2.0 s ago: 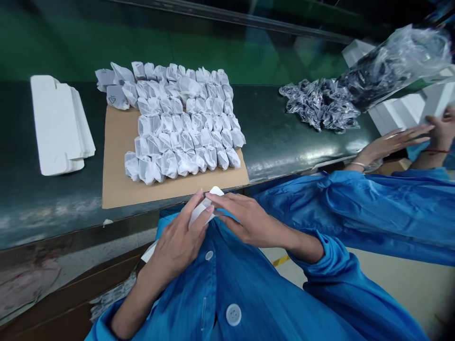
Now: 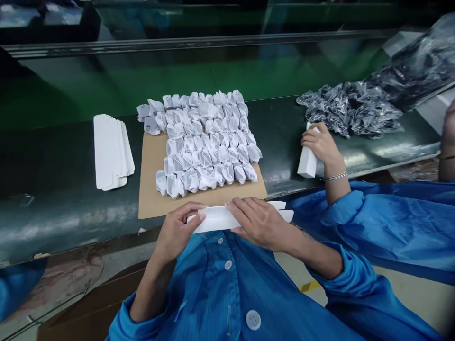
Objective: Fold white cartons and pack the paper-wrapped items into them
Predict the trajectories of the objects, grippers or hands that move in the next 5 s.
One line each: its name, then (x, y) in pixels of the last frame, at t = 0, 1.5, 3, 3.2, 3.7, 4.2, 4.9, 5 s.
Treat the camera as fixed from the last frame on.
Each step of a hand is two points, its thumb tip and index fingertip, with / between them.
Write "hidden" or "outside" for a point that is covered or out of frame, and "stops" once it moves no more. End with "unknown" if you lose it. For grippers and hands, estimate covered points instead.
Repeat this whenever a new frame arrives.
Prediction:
white carton: (231, 217) (237, 225) (215, 216) (217, 217) (220, 218) (219, 217) (208, 213) (190, 206)
left hand: (206, 212)/(205, 208) (216, 228)/(217, 216) (222, 205)/(206, 180) (225, 214)/(216, 193) (228, 212)/(206, 183) (226, 215)/(211, 178) (213, 207)/(191, 177) (189, 195)/(164, 175)
right hand: (231, 227)/(225, 204) (244, 244)/(238, 208) (229, 205)/(220, 188) (233, 178)/(224, 179) (219, 195)/(218, 191) (219, 195)/(219, 194) (211, 227)/(212, 190) (211, 235)/(213, 192)

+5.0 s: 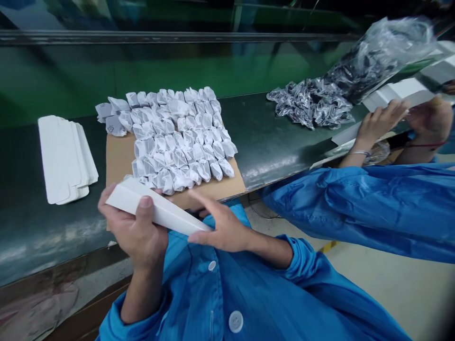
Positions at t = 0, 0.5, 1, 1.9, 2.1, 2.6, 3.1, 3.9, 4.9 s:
white carton: (158, 209) (199, 224) (191, 221) (181, 229) (176, 234) (173, 229) (276, 148) (257, 151) (257, 151)
white carton: (55, 159) (55, 159) (55, 159) (55, 159) (55, 159) (55, 159) (54, 162) (195, 215) (178, 215)
paper-wrapped item: (226, 168) (226, 167) (235, 176) (216, 217) (211, 216) hidden hidden hidden hidden
left hand: (159, 197)/(127, 179) (202, 235)/(195, 214) (199, 230)/(174, 198) (189, 236)/(213, 232) (190, 237)/(215, 230) (196, 227)/(203, 213) (62, 164)/(38, 164) (161, 214)/(160, 204) (194, 203)/(169, 183)
right hand: (188, 236)/(188, 191) (224, 172)/(225, 168) (240, 178)/(236, 166) (231, 223)/(217, 214) (221, 217)/(215, 213) (208, 224)/(197, 205) (282, 118)/(283, 111) (206, 218)/(186, 200) (191, 224)/(186, 192)

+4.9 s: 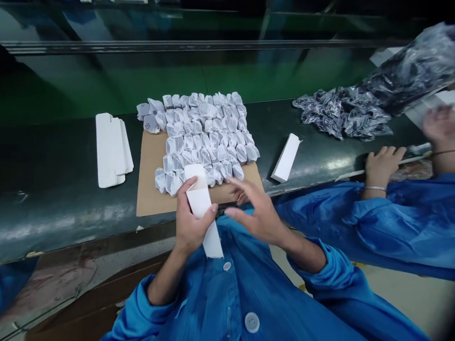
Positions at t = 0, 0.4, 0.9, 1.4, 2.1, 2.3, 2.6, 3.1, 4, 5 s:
white carton: (203, 210) (201, 215) (206, 217) (213, 215) (191, 204) (195, 221) (218, 224) (210, 231) (197, 227) (284, 155)
white carton: (107, 151) (107, 151) (107, 151) (107, 151) (107, 151) (107, 151) (107, 151) (107, 151) (107, 151) (95, 151)
paper-wrapped item: (237, 171) (237, 171) (237, 171) (237, 171) (237, 171) (237, 171) (237, 171) (247, 179) (206, 219) hidden
left hand: (217, 202)/(196, 180) (213, 208)/(201, 186) (217, 211)/(213, 195) (222, 214)/(207, 180) (187, 198)/(164, 176) (209, 229)/(214, 207) (219, 231)/(208, 210) (216, 221)/(207, 205) (212, 229)/(218, 210) (93, 151)/(85, 155)
right hand: (216, 221)/(213, 190) (216, 207)/(204, 193) (221, 179)/(218, 184) (220, 202)/(209, 198) (214, 224)/(206, 202) (223, 214)/(216, 206) (239, 179)/(240, 172) (246, 185)/(244, 173) (227, 225)/(205, 213) (282, 129)/(281, 123)

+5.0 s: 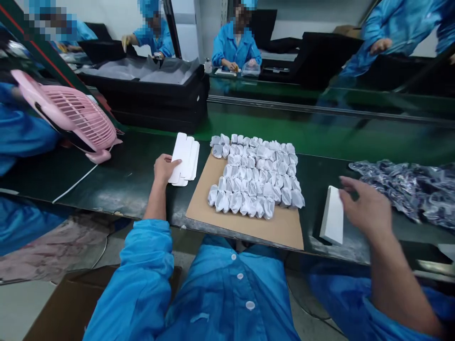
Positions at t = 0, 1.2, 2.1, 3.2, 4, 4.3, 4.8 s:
white carton: (178, 159) (261, 241) (253, 240) (248, 255) (242, 260) (236, 255) (242, 256)
paper-wrapped item: (269, 208) (269, 208) (269, 208) (269, 208) (266, 207) (280, 217) (278, 223)
left hand: (178, 159)/(173, 160) (236, 231)/(235, 227) (255, 240)/(254, 217) (252, 250)/(249, 216) (244, 274)/(236, 247) (246, 272)/(239, 237) (245, 254)/(234, 223)
right hand: (337, 189)/(336, 182) (264, 251)/(259, 229) (270, 239)/(260, 223) (254, 245)/(248, 230) (266, 217)/(270, 207) (288, 224)/(286, 216) (281, 234)/(274, 223)

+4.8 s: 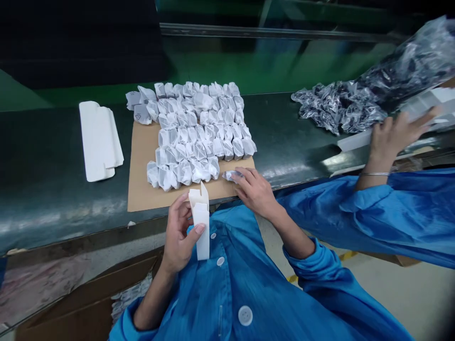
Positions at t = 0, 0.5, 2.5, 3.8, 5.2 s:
white carton: (201, 224) (199, 221) (296, 155) (283, 154) (283, 154)
white carton: (92, 141) (92, 141) (99, 141) (222, 220) (202, 215)
paper-wrapped item: (233, 176) (236, 185) hidden hidden hidden
left hand: (202, 222)/(186, 195) (202, 220)/(194, 206) (94, 146)/(75, 144) (195, 218)/(197, 214) (213, 212)/(197, 189)
right hand: (238, 185)/(231, 178) (238, 192)/(233, 180) (298, 125)/(300, 121) (224, 228)/(217, 206) (202, 198)/(201, 192)

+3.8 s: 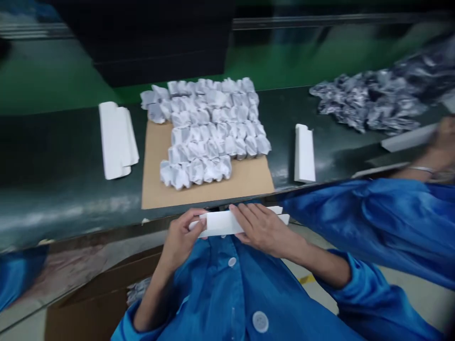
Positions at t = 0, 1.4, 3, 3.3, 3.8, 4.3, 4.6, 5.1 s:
white carton: (235, 222) (218, 217) (211, 200) (196, 200) (198, 203) (196, 201) (198, 206) (189, 218)
paper-wrapped item: (226, 168) (226, 168) hidden (237, 165) (240, 172) (253, 167) (256, 176) (232, 204)
left hand: (208, 218)/(210, 215) (227, 214)/(212, 190) (220, 203)/(220, 182) (217, 204)/(213, 181) (223, 204)/(225, 186) (213, 206)/(231, 206) (211, 210)/(227, 212) (213, 217)/(235, 219)
right hand: (238, 231)/(231, 207) (218, 200)/(216, 193) unknown

